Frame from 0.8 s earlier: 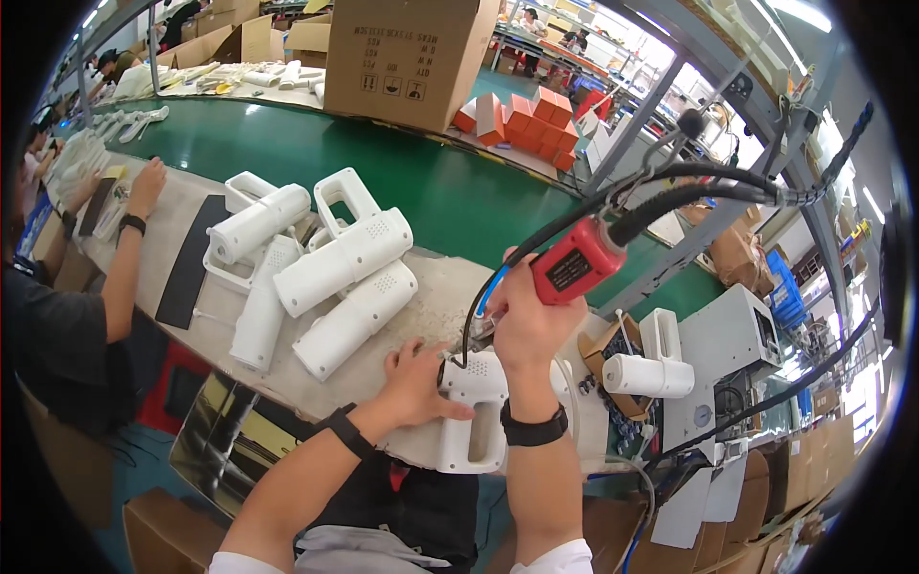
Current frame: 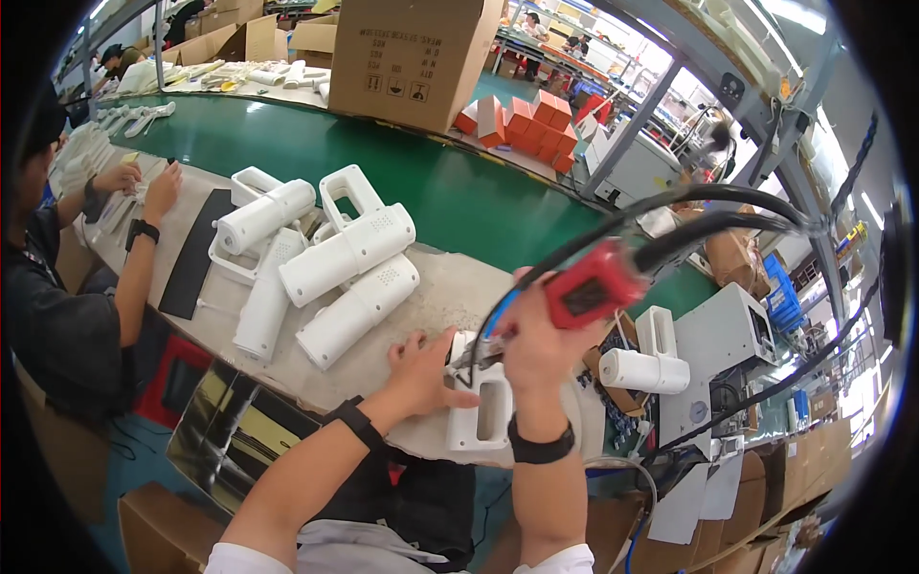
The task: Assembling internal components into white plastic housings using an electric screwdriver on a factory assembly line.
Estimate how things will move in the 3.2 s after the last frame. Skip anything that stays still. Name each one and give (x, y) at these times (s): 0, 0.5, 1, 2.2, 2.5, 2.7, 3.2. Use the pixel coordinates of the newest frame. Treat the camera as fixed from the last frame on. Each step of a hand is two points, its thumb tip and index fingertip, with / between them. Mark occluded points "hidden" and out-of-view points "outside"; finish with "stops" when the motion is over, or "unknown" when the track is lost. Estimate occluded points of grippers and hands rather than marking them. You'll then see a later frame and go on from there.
red electric screwdriver: (572, 297) (641, 319) (571, 314) (636, 350) (573, 332) (564, 338) (664, 328)
white plastic housing with handle: (485, 373) (490, 359) (478, 359) (492, 323) (484, 319) (485, 319) (396, 365)
left hand: (473, 406)/(447, 332) (474, 401)/(445, 330) (481, 410)/(455, 342) (473, 367)/(451, 307) (473, 367)/(452, 307) (475, 367)/(452, 308) (348, 427)/(321, 342)
right hand: (529, 278)/(530, 275) (594, 289)/(595, 283) (539, 305)/(549, 294) (599, 334)/(597, 320) (531, 325)/(540, 311) (524, 332)/(536, 318) (593, 447)/(630, 413)

